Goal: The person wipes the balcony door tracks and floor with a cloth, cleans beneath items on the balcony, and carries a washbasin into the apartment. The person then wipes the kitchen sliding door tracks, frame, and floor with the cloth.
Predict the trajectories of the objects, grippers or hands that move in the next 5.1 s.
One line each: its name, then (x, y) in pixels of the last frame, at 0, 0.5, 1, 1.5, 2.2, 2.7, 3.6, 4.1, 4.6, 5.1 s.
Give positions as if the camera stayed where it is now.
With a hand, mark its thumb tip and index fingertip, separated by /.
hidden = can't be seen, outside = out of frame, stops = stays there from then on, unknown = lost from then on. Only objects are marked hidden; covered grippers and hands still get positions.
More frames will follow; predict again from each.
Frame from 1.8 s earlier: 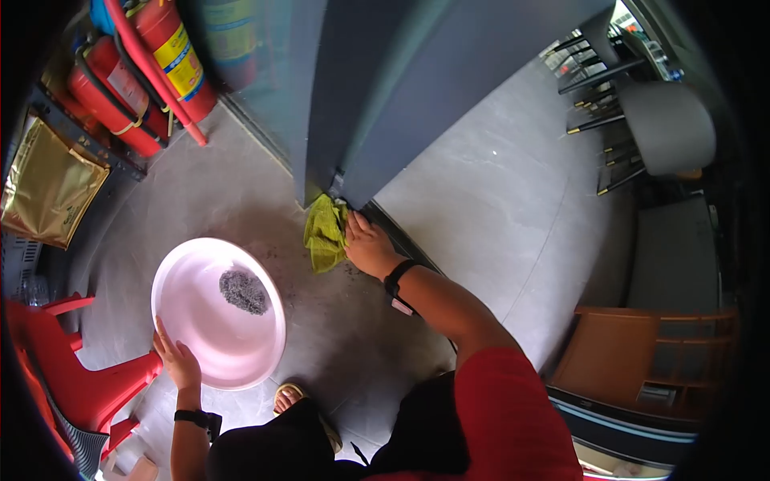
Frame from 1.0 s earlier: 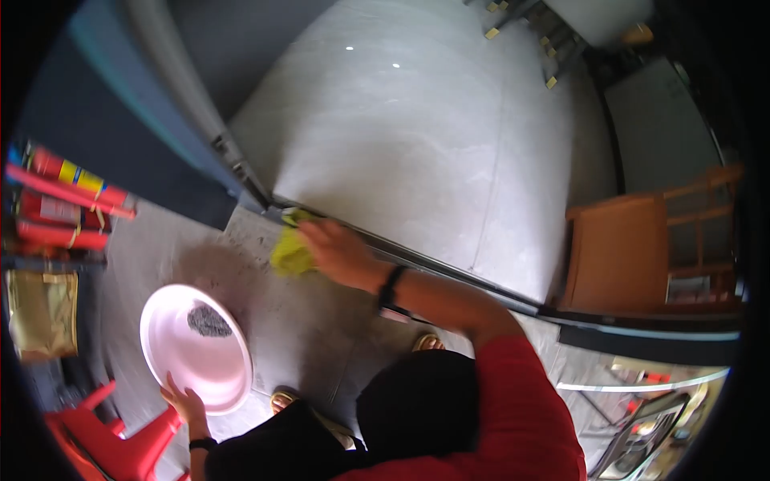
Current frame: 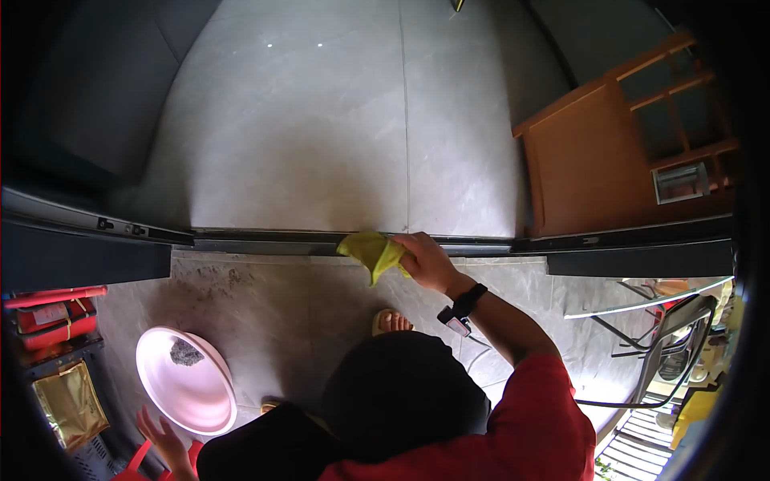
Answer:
yellow-green cleaning cloth: (374, 254) (325, 263) (438, 256) (429, 250) (313, 252) (338, 241) (277, 272) (390, 266) (298, 254) (316, 275)
pink washbasin with steel scourer: (186, 380) (186, 380) (186, 380) (186, 380) (186, 380) (190, 378) (209, 334) stops
left hand: (161, 419)/(142, 408) (221, 477)/(197, 444) (221, 463)/(208, 436) (222, 459)/(211, 436) (181, 441)/(176, 422) (239, 401)/(219, 375) (263, 382)/(251, 341) (262, 378)/(251, 340) (260, 379)/(249, 346) (257, 379)/(247, 350)
right hand: (400, 259)/(392, 241) (347, 278)/(338, 266) (457, 276)/(458, 260) (425, 267)/(442, 247) (326, 269)/(325, 255) (349, 226)/(329, 230) (302, 267)/(288, 253) (389, 291)/(392, 278) (305, 265)/(302, 250) (354, 282)/(338, 278)

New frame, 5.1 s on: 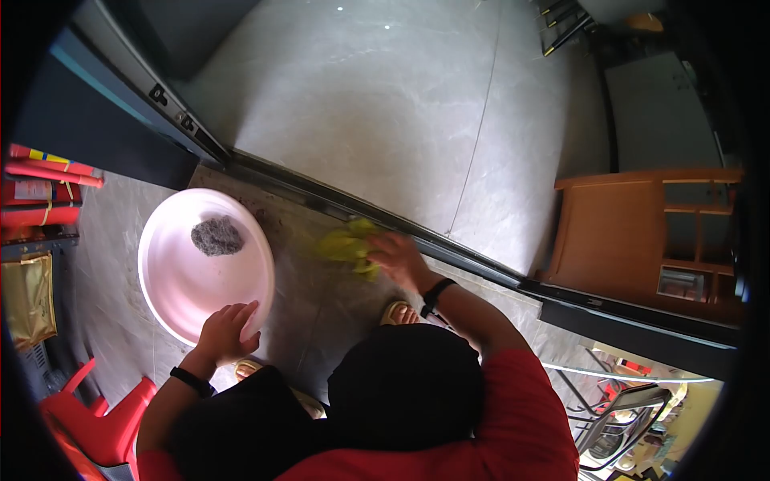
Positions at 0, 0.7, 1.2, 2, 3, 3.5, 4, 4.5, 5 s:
yellow-green cleaning cloth: (349, 247) (355, 238) (192, 290) (327, 188) (235, 168) (238, 167) (241, 166) (235, 167) (263, 194)
left hand: (256, 337)/(256, 303) (179, 308)/(171, 284) (163, 307)/(142, 293) (170, 303)/(150, 282) (170, 304)/(157, 283) (175, 310)/(164, 292) stops
right hand: (384, 266)/(372, 258) (373, 260)/(353, 232) (188, 253)/(180, 250) (311, 192)/(316, 181) (247, 186)/(243, 169) (252, 183)/(254, 181) (249, 174)/(249, 170) (244, 181)/(239, 168) (246, 174)/(247, 169)

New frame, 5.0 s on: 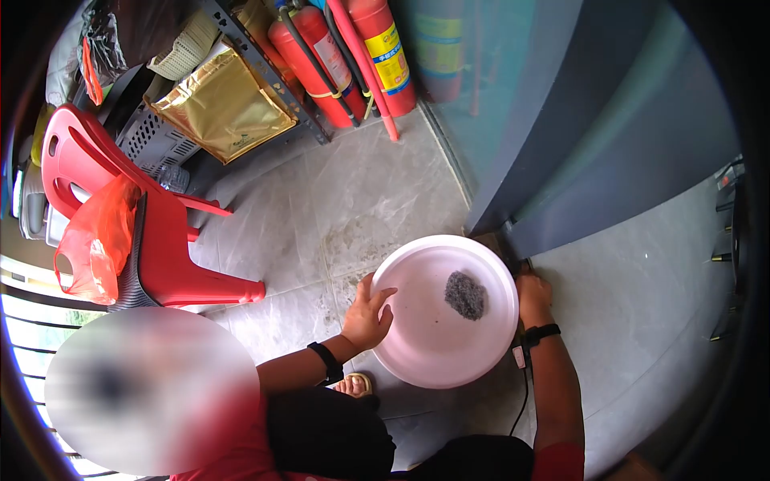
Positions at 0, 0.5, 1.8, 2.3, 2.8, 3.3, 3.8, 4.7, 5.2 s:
yellow-green cleaning cloth: (519, 308) (514, 344) (536, 461) (541, 476) (530, 469) (532, 452) (530, 442) (563, 417) (536, 434)
pink washbasin with steel scourer: (443, 311) (441, 314) (400, 294) (390, 285) (389, 286) (391, 290) (398, 294) (413, 313) (429, 316)
left hand: (387, 309)/(395, 291) (378, 310)/(390, 294) (342, 285)/(359, 274) (341, 278)/(355, 268) (344, 278)/(354, 268) (350, 273)/(360, 262) (355, 276)/(366, 266) (373, 293)/(385, 283) (381, 295)/(393, 287)
right hand: (519, 281)/(521, 276) (514, 298)/(525, 288) (543, 460)/(549, 455) outside (546, 467)/(548, 477) (546, 447)/(548, 455) (552, 440)/(549, 449) (580, 413)/(578, 381) (553, 426)/(545, 414)

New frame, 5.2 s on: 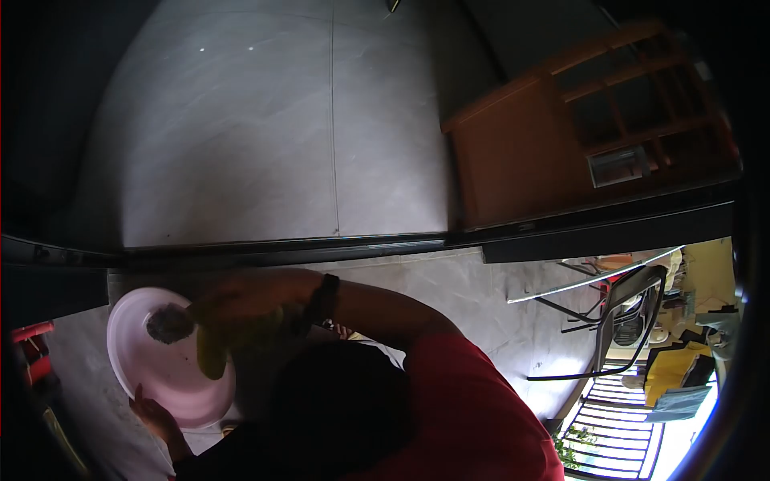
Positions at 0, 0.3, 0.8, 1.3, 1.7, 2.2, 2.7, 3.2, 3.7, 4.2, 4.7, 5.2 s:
yellow-green cleaning cloth: (229, 337) (365, 277) (415, 264) (352, 272) (293, 292) (197, 364) (234, 253) (206, 261) (272, 259) (252, 246) (256, 249) (286, 250)
right hand: (218, 317)/(210, 317) (382, 255)/(365, 255) (404, 260)/(413, 246) (326, 273)/(332, 255) (276, 277)/(272, 264) (189, 355)/(180, 348) (214, 231)/(212, 235) (203, 256)/(210, 242) (234, 225)/(242, 230) (197, 265)/(196, 253) (212, 274)/(206, 261) (253, 271)/(247, 255)

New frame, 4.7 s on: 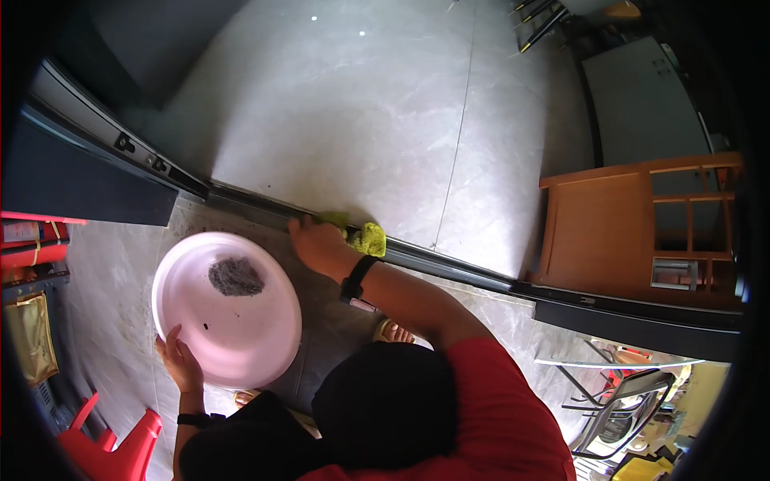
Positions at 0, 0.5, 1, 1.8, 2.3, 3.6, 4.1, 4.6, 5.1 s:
yellow-green cleaning cloth: (359, 236) (387, 247) (430, 261) (432, 269) (381, 266) (380, 229) (332, 214) (120, 301) hidden
pink washbasin with steel scourer: (226, 310) (226, 310) (224, 309) (223, 308) (222, 304) (187, 340) (150, 359) (146, 368) (146, 368)
left hand: (176, 343)/(177, 328) (177, 342)/(178, 327) (176, 343)/(176, 326) (176, 340)/(176, 324) (175, 340)/(174, 325) (159, 387)/(153, 370) (164, 413)/(152, 402) unknown
right hand: (303, 243)/(301, 227) (346, 255)/(345, 238) (400, 271)/(401, 253) (386, 264)/(399, 251) (327, 251)/(328, 240) (391, 170)/(371, 171) (334, 131)/(313, 149) unknown

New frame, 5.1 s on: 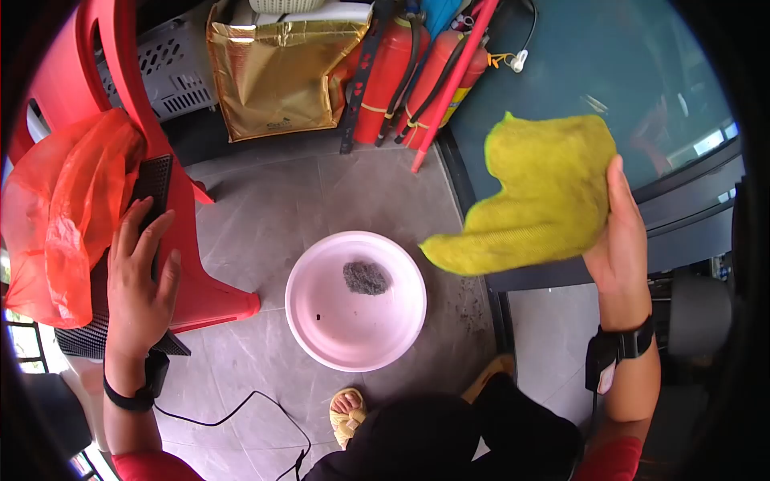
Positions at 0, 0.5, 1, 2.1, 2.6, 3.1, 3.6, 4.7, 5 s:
yellow-green cleaning cloth: (538, 195) (369, 193) (330, 194) (307, 179) (315, 178) (324, 180) stops
crumpled white rag: hidden hidden hidden (242, 199) (242, 199) (249, 223) (280, 233) (273, 270) (255, 290)
flat black rectangular piece: hidden hidden hidden (253, 229) (253, 229) (253, 229) (264, 235) (250, 283) (245, 296)
left hand: (166, 261)/(166, 216) (162, 263)/(163, 226) (154, 258)/(162, 235) (151, 269)/(163, 246) (150, 269)/(162, 241) (150, 271)/(162, 237) (150, 270)/(160, 236) (246, 271)/(274, 261) (263, 278)/(252, 270)
right hand: (618, 159)/(583, 143) (387, 145)/(376, 147) (317, 172)/(329, 146) (280, 202)/(261, 208) (316, 164)/(295, 158) (270, 240)/(259, 217) (285, 234)/(281, 229) (283, 292)/(271, 288) (280, 305)/(252, 287)

